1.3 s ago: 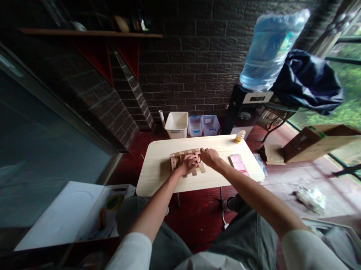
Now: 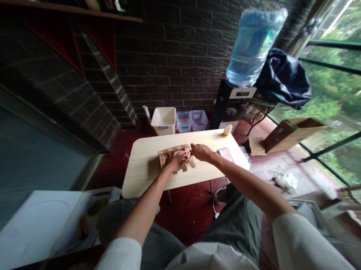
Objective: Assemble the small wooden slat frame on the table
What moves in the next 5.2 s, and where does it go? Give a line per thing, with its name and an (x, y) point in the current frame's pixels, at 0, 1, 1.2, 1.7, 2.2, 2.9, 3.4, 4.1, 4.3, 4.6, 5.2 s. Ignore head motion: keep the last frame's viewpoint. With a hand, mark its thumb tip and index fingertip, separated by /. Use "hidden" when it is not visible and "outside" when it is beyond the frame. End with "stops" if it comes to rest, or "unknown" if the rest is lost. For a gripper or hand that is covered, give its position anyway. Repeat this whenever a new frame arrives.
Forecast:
right hand: (191, 152)/(192, 149) (189, 152)/(186, 150) (189, 151)/(185, 149) (189, 150)/(185, 150) (191, 154)/(186, 149) (191, 151)/(185, 147) (190, 150)/(185, 146) (191, 150)/(188, 146) (192, 149)/(191, 147) (191, 150)/(187, 145) (191, 151)/(186, 145)

